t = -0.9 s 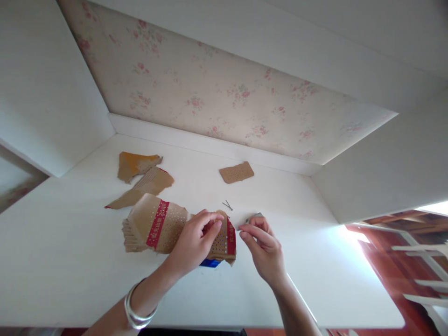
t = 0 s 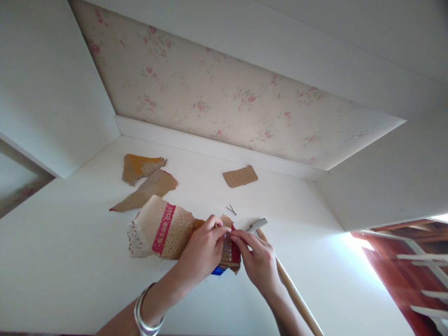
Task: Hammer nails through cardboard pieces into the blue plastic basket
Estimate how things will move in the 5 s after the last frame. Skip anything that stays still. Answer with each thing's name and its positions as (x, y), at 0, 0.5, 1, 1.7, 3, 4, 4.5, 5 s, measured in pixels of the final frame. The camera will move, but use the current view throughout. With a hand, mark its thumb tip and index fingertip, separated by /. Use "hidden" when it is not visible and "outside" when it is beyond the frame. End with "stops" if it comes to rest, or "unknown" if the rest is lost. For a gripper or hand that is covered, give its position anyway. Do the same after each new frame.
wooden-handled hammer: (285, 276) (285, 276) (285, 276) (274, 249) (268, 267) (260, 263) (265, 266) (269, 268)
left hand: (224, 233)/(235, 233) (234, 236)/(240, 236) (232, 235)/(234, 238) (235, 236)/(235, 240) (232, 239)/(235, 246) (232, 240)/(238, 246) (232, 240)/(240, 246) (238, 251)/(239, 227)
right hand: (237, 237)/(230, 236) (236, 239)/(235, 227) (272, 243)/(272, 233) (271, 255)/(267, 254) (271, 285)/(259, 268) (268, 286)/(258, 270) unknown

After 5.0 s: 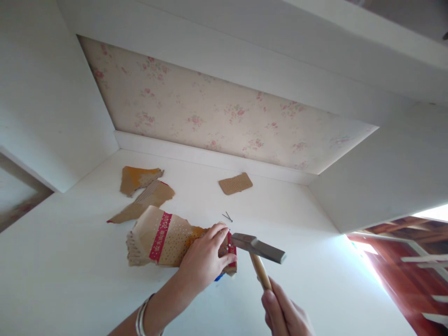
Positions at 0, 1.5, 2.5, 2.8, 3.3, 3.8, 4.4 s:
wooden-handled hammer: (260, 269) (265, 246) (278, 274) stops
small metal nail: (225, 225) (225, 225) (241, 221) (237, 234) (228, 233) hidden hidden
left hand: (233, 256)/(233, 232) (223, 242)/(227, 226) (218, 227)/(225, 227) (218, 229)/(226, 228) (218, 231)/(226, 229) (221, 231)/(228, 231) (226, 236)/(230, 241)
right hand: (265, 289)/(256, 277) (263, 252)/(265, 245) (247, 226)/(243, 224) (243, 241)/(239, 237) (235, 236)/(228, 235) (231, 239)/(223, 235) (232, 245)/(233, 226)

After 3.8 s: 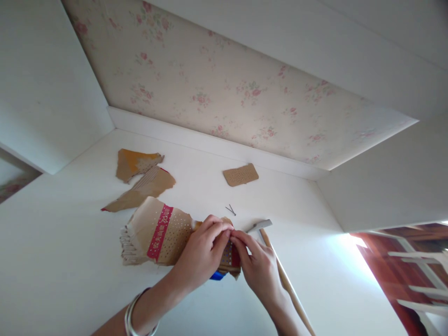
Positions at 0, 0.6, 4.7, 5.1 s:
left hand: (228, 231)/(236, 231) (233, 237)/(238, 242) (237, 250)/(238, 229) (237, 252)/(237, 227)
right hand: (238, 240)/(230, 234) (239, 246)/(241, 225) unknown

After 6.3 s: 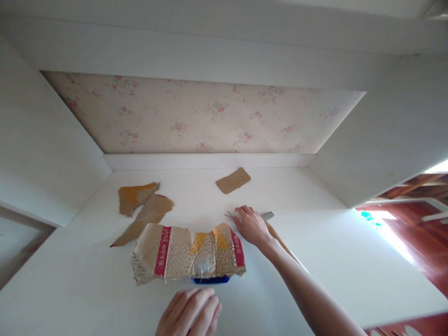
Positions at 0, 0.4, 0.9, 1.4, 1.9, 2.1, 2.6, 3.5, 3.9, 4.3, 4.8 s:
small metal nail: (230, 214) (232, 210) (252, 226) (235, 234) (232, 233) (230, 235) hidden hidden hidden hidden hidden
left hand: (218, 304)/(224, 302) (181, 271)/(180, 248) (220, 276)/(227, 263) (220, 241)/(228, 237) (221, 241)/(228, 237) (221, 241)/(229, 236) (228, 230)/(237, 226) (230, 231)/(238, 227) (233, 236)/(240, 233) (231, 237)/(234, 237) (232, 238)/(234, 238)
right hand: (236, 217)/(236, 214) (237, 212)/(236, 214) (254, 232)/(250, 228) (240, 235)/(236, 237) (240, 235)/(234, 238) (238, 237)/(231, 238) (237, 236)/(230, 231) (237, 238)/(229, 236) (236, 238)/(231, 239) (265, 238)/(265, 226) (284, 253)/(283, 245)

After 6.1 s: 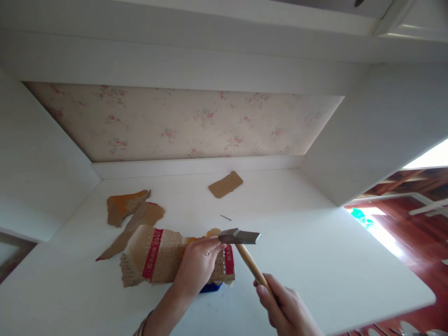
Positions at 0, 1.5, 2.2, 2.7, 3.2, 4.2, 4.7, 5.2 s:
wooden-handled hammer: (252, 265) (253, 266) hidden hidden (262, 260) (261, 234) (287, 265) (287, 265)
small metal nail: (226, 217) (226, 217) (226, 217) (226, 217) (226, 217) (226, 217) (225, 214) (232, 234)
left hand: (224, 243)/(228, 252) (225, 246)/(228, 249) (225, 250)/(222, 225) (226, 251)/(220, 223) (226, 253)/(221, 224) (224, 250)/(217, 241) (224, 251)/(217, 241) (223, 251)/(215, 244)

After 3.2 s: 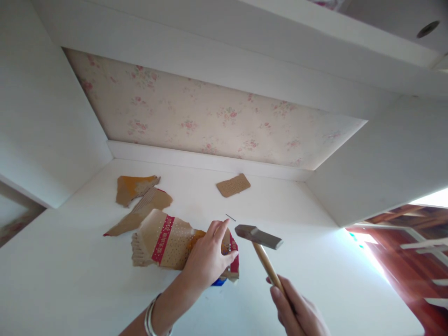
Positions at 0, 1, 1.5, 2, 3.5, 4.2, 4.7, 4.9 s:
wooden-handled hammer: (267, 265) (263, 240) (286, 274) stops
small metal nail: (230, 217) (230, 217) (231, 214) (241, 234) (230, 237) hidden hidden hidden
perforated cardboard with red stripes: (184, 245) (184, 245) (183, 245) (183, 245) (181, 247) (185, 247) (193, 248) (191, 248)
left hand: (233, 251)/(231, 222) (231, 249)/(226, 239) (231, 250)/(226, 239) (231, 249)/(224, 241) (227, 239)/(231, 240) (226, 238)/(230, 234) (224, 232)/(228, 229) (231, 233)/(234, 229)
right hand: (271, 287)/(265, 283) (259, 237)/(262, 230) (236, 218)/(235, 218) (243, 237)/(238, 235) (230, 241)/(220, 244) (241, 242)/(238, 235) (244, 241)/(238, 244) (243, 242)/(238, 244)

